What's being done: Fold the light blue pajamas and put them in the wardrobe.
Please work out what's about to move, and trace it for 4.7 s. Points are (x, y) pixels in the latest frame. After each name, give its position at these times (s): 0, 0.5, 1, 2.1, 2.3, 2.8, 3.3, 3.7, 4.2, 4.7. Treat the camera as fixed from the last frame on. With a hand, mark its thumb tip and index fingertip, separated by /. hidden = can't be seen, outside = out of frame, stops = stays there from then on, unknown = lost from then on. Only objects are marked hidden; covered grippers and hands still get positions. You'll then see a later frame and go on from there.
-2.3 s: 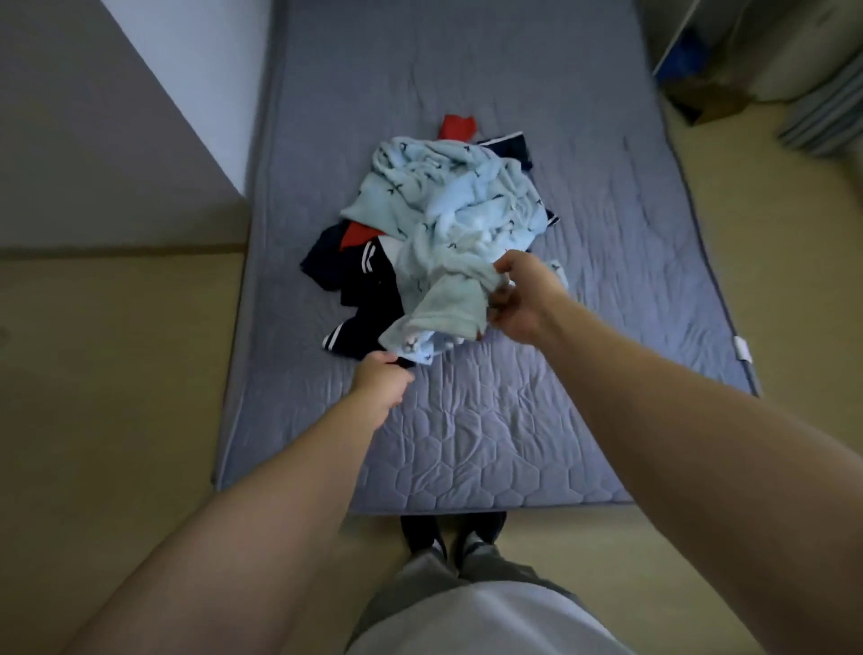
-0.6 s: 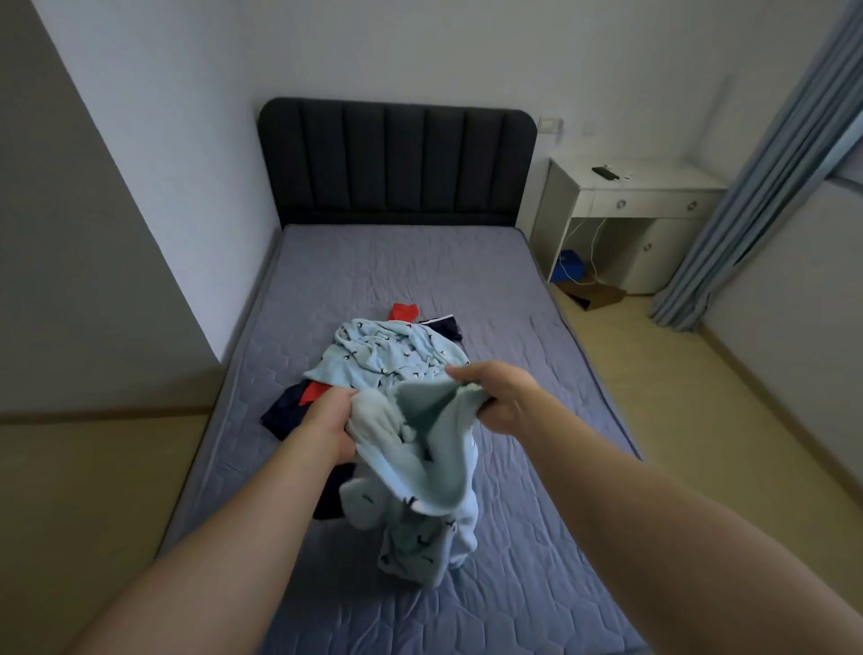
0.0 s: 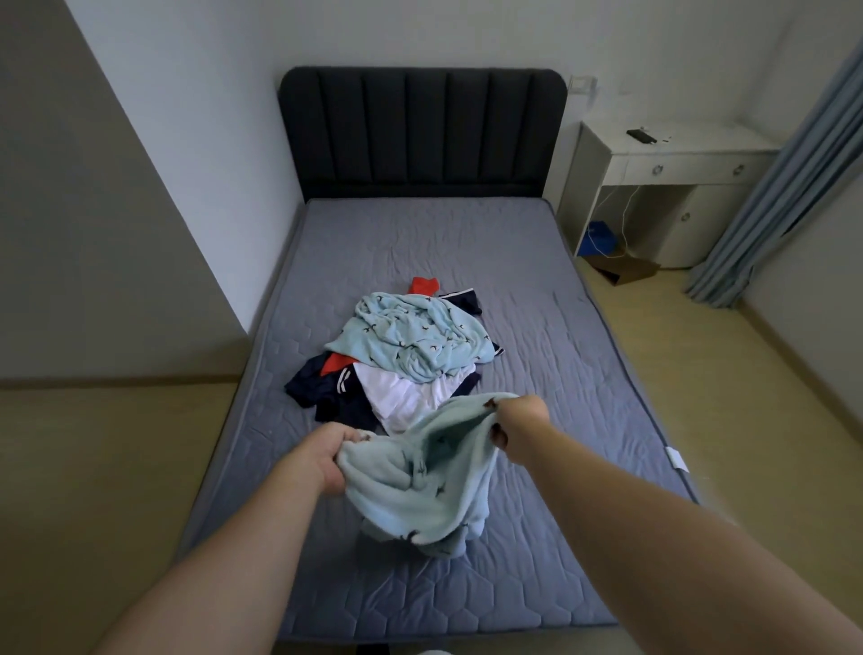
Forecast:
light blue fleece pajama top: (423, 475) (420, 420) (392, 403) (408, 497) (404, 414) (392, 216) (400, 375) (402, 419) (407, 455) (408, 461)
left hand: (359, 455)/(372, 450) (291, 336)/(286, 333) (240, 317)/(228, 310) (277, 438)/(269, 442) (284, 294)/(278, 290) (202, 151)/(187, 153) (306, 437)/(310, 424) (325, 524)/(329, 515) (322, 607)/(319, 591) (376, 578)/(373, 574)
right hand: (493, 410)/(496, 408) (559, 308)/(561, 304) (535, 315)/(544, 318) (501, 400)/(509, 396) (491, 297)/(493, 293) (562, 157)/(568, 144) (491, 423)/(496, 425) (494, 520)/(489, 512) (502, 584)/(505, 566) (463, 539)/(479, 555)

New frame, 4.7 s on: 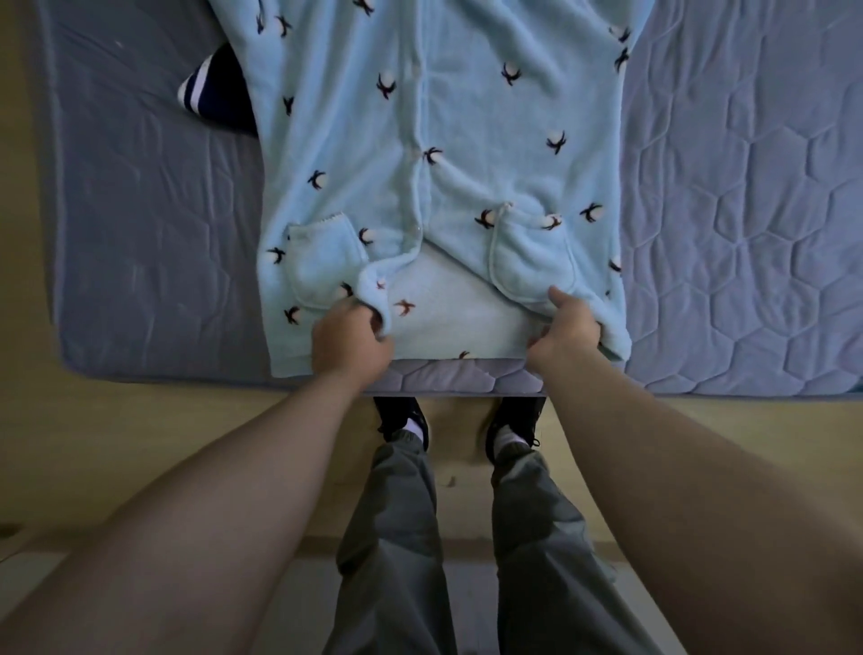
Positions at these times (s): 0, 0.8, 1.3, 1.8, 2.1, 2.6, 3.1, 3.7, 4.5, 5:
light blue fleece pajama top: (434, 115) (430, 136) (433, 147) (435, 143) (436, 140) (454, 116) (472, 104) (473, 116) (447, 132) (436, 155)
left hand: (379, 336)/(373, 330) (411, 353)/(426, 323) (402, 358)/(423, 312) (396, 324)/(390, 313) (410, 356)/(411, 342) (559, 288)/(555, 291) (563, 317)/(584, 284) (554, 350)/(570, 307) (367, 361)/(370, 333) (380, 339)/(384, 328)
right hand: (543, 283)/(565, 303) (523, 284)/(526, 289) (486, 332)/(478, 343) (434, 348)/(424, 357) (491, 347)/(497, 359) (591, 325)/(596, 334) (609, 359)/(618, 356) (627, 352)/(630, 348) (511, 366)/(495, 319) (492, 349)/(483, 330)

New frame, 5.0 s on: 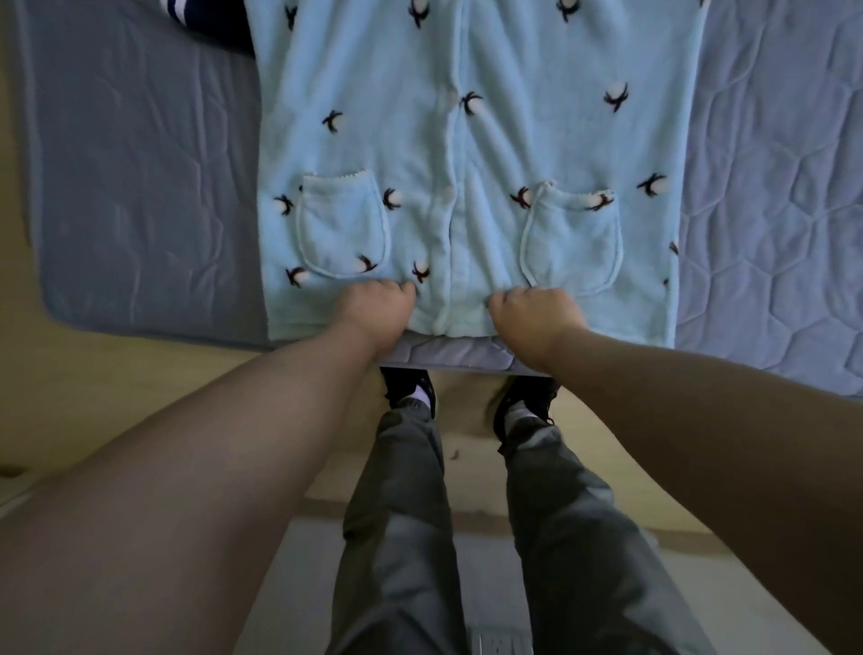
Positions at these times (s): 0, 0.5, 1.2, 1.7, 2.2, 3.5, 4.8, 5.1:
light blue fleece pajama top: (465, 88) (465, 100) (470, 114) (479, 86) (516, 45) (545, 5) (550, 60) (545, 48)
left hand: (389, 305)/(393, 292) (388, 349)/(398, 332) (476, 262)/(465, 264) (564, 125)/(588, 67) (586, 79)/(596, 68) outside/(649, 28) outside outside
right hand: (513, 323)/(505, 301) (519, 344)/(503, 330) (551, 230)/(553, 225) (708, 33)/(711, 47) outside (693, 47)/(664, 7) (698, 14)/(660, 67) (702, 11)/(680, 52)

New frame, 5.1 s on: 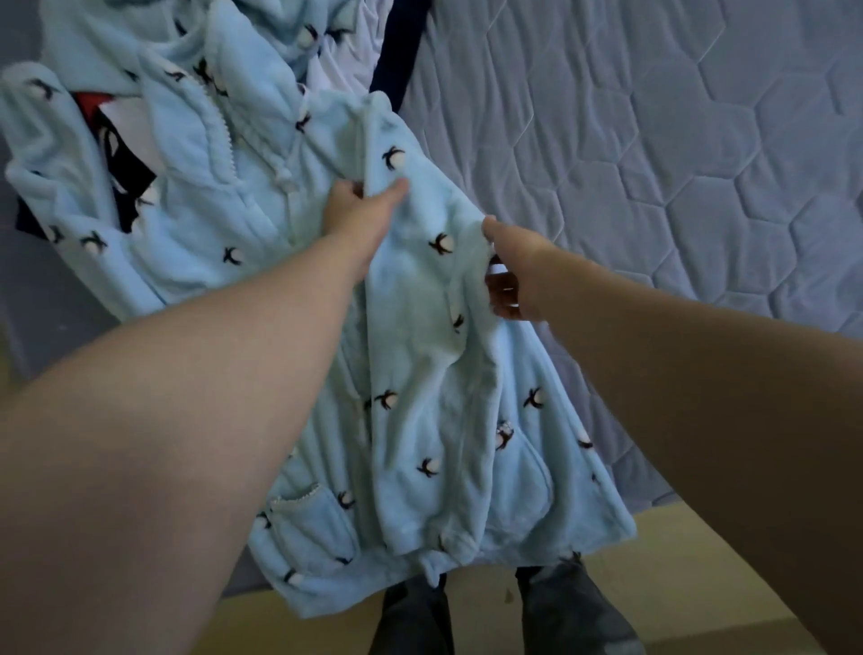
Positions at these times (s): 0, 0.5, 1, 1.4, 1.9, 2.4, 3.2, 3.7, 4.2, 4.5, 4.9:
light blue fleece pajama top: (371, 304) (344, 323) (342, 328) (365, 313) (368, 306) (342, 312) (310, 325) (265, 340) (282, 335) (300, 327) (305, 335)
left hand: (405, 173)/(386, 185) (387, 473)/(385, 469) (327, 397)/(297, 392) (373, 112)/(373, 138) (377, 203)/(363, 200) (303, 467)/(301, 467) (109, 298)/(133, 309) outside/(10, 239) (164, 376)/(162, 361) (167, 346)/(203, 373) (192, 388)/(198, 365)
right hand: (483, 225)/(480, 262) (499, 236)/(464, 257) (469, 263)/(470, 261) (481, 246)/(484, 253) (510, 242)/(505, 249) (381, 445)/(393, 448) (270, 410)/(272, 412) (153, 335)/(169, 338) (289, 291)/(316, 319) (258, 366)/(298, 384) (301, 400)/(288, 367)

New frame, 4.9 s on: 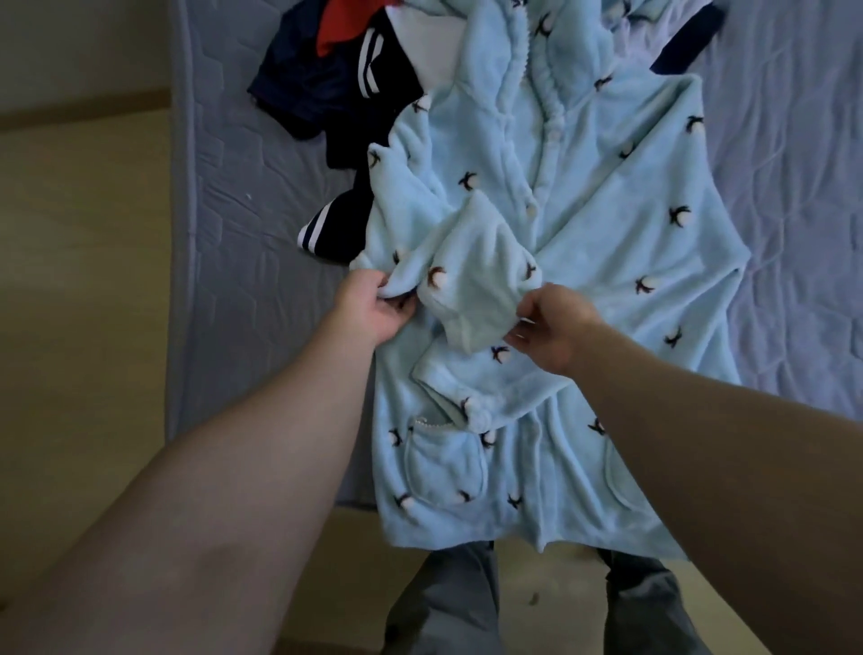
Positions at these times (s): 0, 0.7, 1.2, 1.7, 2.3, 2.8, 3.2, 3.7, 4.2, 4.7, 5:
light blue fleece pajama top: (539, 270) (551, 275) (548, 280) (549, 277) (555, 277) (549, 275) (545, 271) (554, 272) (543, 267) (544, 262) (559, 308)
left hand: (391, 288)/(404, 269) (396, 286)/(386, 293) (464, 184)/(476, 161) (466, 206)/(473, 161) (459, 290)/(438, 281) (434, 385)/(413, 375) (449, 362)/(440, 356) (437, 177)/(405, 193) (386, 100)/(384, 126) (406, 126)/(420, 117) (449, 209)/(434, 202)
right hand: (525, 326)/(516, 294) (596, 391)/(607, 389) (613, 370)/(625, 381) (631, 360)/(650, 352) (686, 345)/(720, 346) (705, 352)/(703, 335) (678, 336)/(680, 319) (669, 181)/(685, 164) (689, 85)/(695, 85) (690, 84)/(675, 79) (690, 171)/(699, 173)

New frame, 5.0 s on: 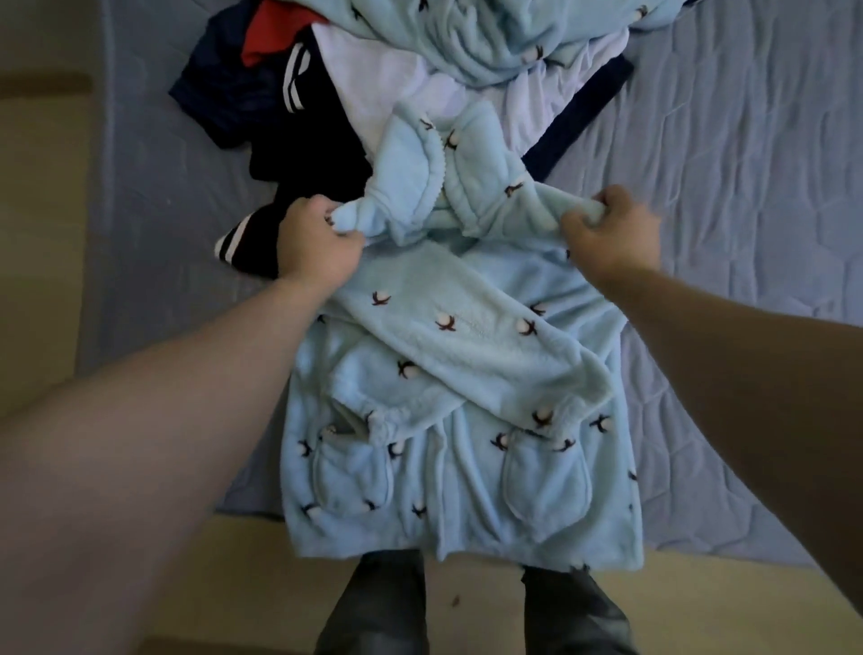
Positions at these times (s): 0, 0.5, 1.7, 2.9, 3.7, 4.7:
light blue fleece pajama top: (456, 338) (459, 420) (461, 461) (457, 354) stops
left hand: (356, 235)/(342, 227) (350, 407)/(331, 410) (340, 433)/(341, 422) (329, 239)/(329, 245) (354, 289)/(355, 245) (365, 288)/(363, 237)
right hand: (573, 219)/(584, 221) (546, 396)/(575, 413) (559, 458)/(557, 420) (574, 248)/(573, 260) (594, 258)/(643, 267) (566, 299)/(558, 226)

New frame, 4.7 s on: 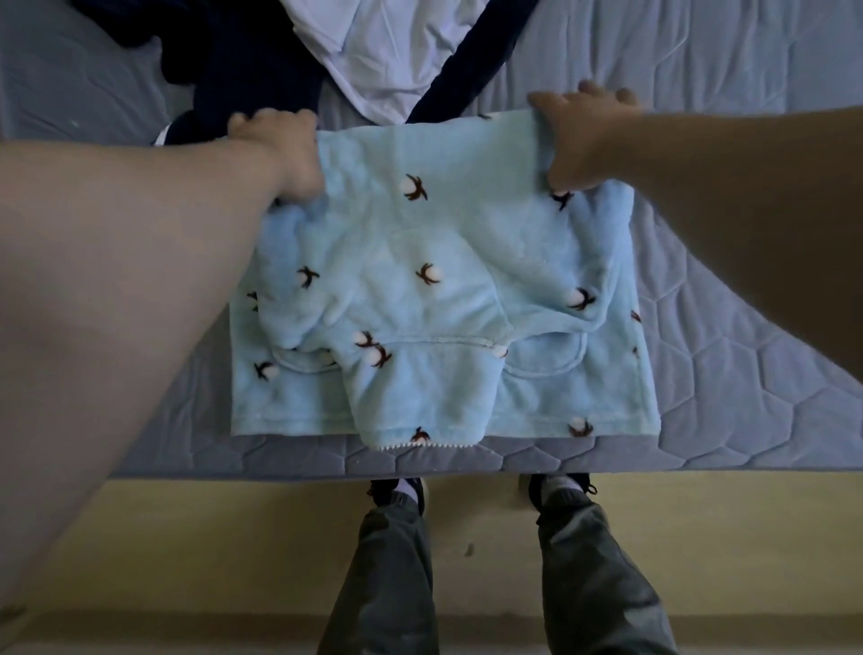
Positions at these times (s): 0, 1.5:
light blue fleece pajama top: (438, 270) (427, 370)
left hand: (313, 196)/(304, 135) (294, 466)/(320, 431)
right hand: (556, 179)/(539, 87) (614, 439)/(569, 378)

